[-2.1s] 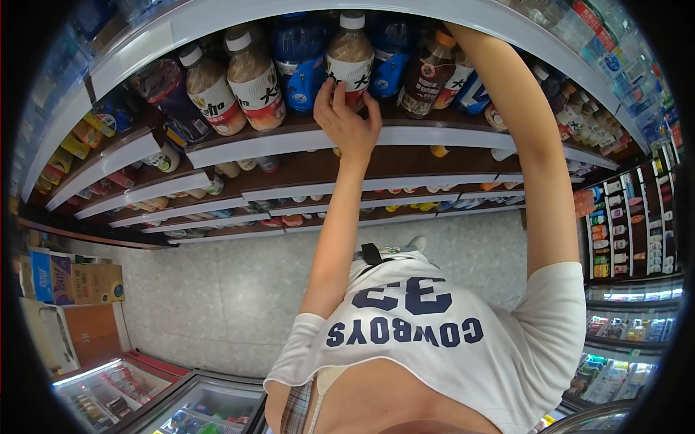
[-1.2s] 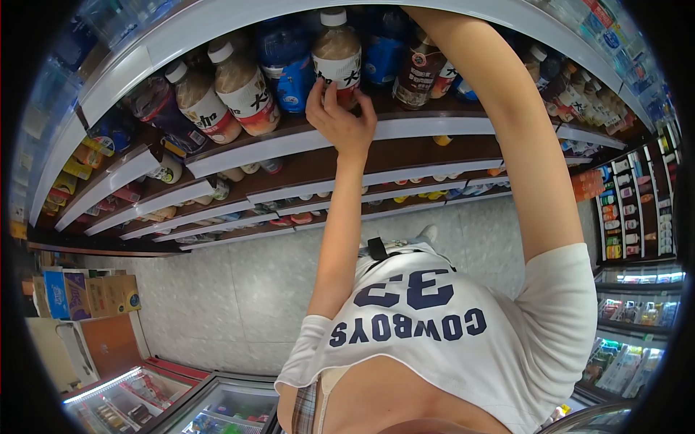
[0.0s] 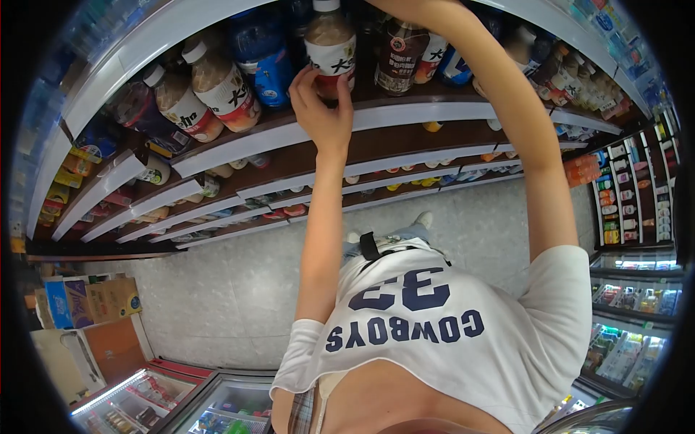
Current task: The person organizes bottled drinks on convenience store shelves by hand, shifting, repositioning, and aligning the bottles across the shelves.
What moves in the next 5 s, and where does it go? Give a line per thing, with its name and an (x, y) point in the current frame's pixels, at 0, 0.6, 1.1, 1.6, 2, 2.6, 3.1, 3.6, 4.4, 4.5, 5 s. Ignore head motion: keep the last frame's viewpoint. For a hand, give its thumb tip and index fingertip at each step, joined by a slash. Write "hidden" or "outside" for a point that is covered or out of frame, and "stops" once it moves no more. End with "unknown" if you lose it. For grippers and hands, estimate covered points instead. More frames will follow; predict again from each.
white-capped milk tea bottle: (224, 88) (224, 88) (224, 88) (224, 88) (224, 88) (224, 88) (218, 84) stops
blue sports drink bottle: (264, 63) (264, 63) (274, 62) (291, 97) (403, 33) (384, 44) stops
white-capped milk tea bottle: (330, 48) (359, 27) (359, 27) (359, 27) (359, 27) (359, 27) (359, 27) hidden hidden hidden hidden
blue sports drink bottle: (300, 24) (328, 29) (328, 29) hidden hidden hidden hidden hidden hidden hidden hidden
orange-capped brown drink bottle: (400, 54) (403, 48) (337, 52) (324, 48) (310, 51) (310, 51) (310, 51) (260, 67) (265, 78) (266, 79) (263, 73)
orange-capped brown drink bottle: hidden hidden hidden hidden hidden hidden (251, 51) (258, 43) (270, 31) (282, 38) (355, 54)
left hand: (346, 78)/(318, 69) (342, 56)/(321, 47) (293, 15)/(229, 5) (350, 78)/(280, 54) (437, 47)/(412, 0) (359, 73)/(329, 58) (256, 92)/(202, 102) (266, 103)/(205, 105) (289, 98)/(234, 81) (288, 97)/(229, 81) (287, 93)/(230, 78)
right hand: outside (397, 86)/(424, 58) (327, 87)/(359, 50) (323, 85)/(349, 45) (432, 112)/(429, 97) (396, 139)/(392, 134) (312, 89)/(336, 48) (279, 32)/(286, 24) (236, 32)/(248, 12) (244, 35)/(255, 14) (337, 20)/(351, 8)

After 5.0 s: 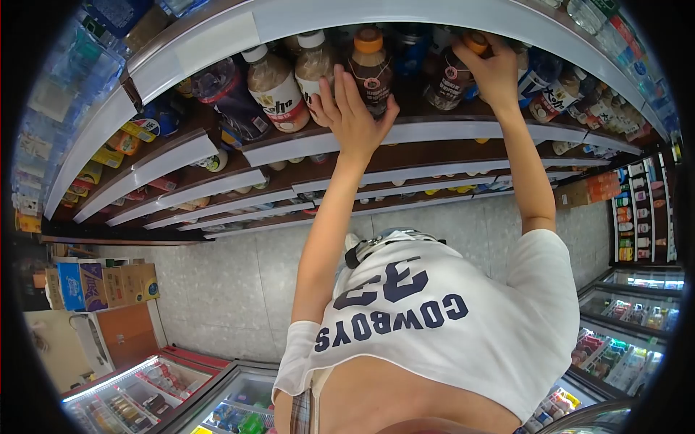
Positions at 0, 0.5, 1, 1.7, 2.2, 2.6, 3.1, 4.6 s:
white-capped milk tea bottle: (276, 90) (276, 90) (276, 90) (276, 90) (276, 90) (272, 84) (272, 117) (395, 64)
white-capped milk tea bottle: (317, 74) (321, 74) (319, 70) (328, 58) (341, 54) stops
orange-capped brown drink bottle: (370, 74) (371, 65) (369, 64) (371, 63) (339, 71) (331, 73) (320, 72) (300, 75)
orange-capped brown drink bottle: (454, 74) (435, 64) stops
left hand: (389, 97)/(346, 73) (379, 95)/(346, 80) (373, 93)/(344, 82) (394, 89)/(347, 67) (362, 95)/(312, 90) (305, 82)/(244, 92) (303, 114)/(238, 124) (260, 92)/(192, 111)
right hand: (451, 43)/(460, 33) (404, 16)/outside (439, 41)/(443, 20) (434, 53)/(435, 29) (365, 36)/(364, 12) (399, 123)/(394, 102) (338, 115)/(345, 104) (354, 130)/(351, 99)

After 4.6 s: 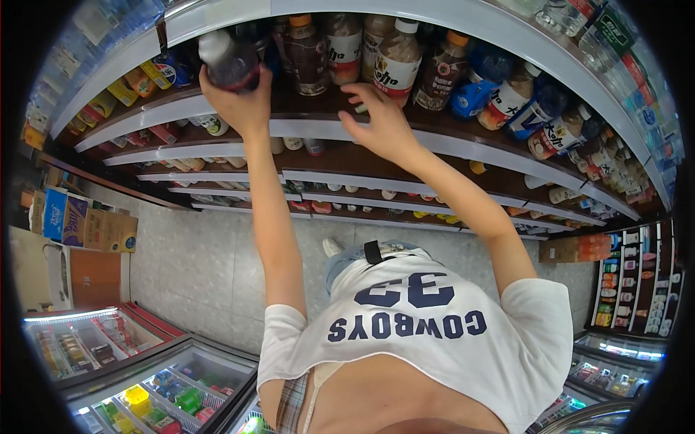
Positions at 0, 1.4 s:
dark purple drink bottle: (231, 63) (322, 49)
left hand: (268, 65)/(206, 66) (353, 56)/(297, 33)
right hand: (342, 117)/(346, 88) (428, 243)/(428, 242)

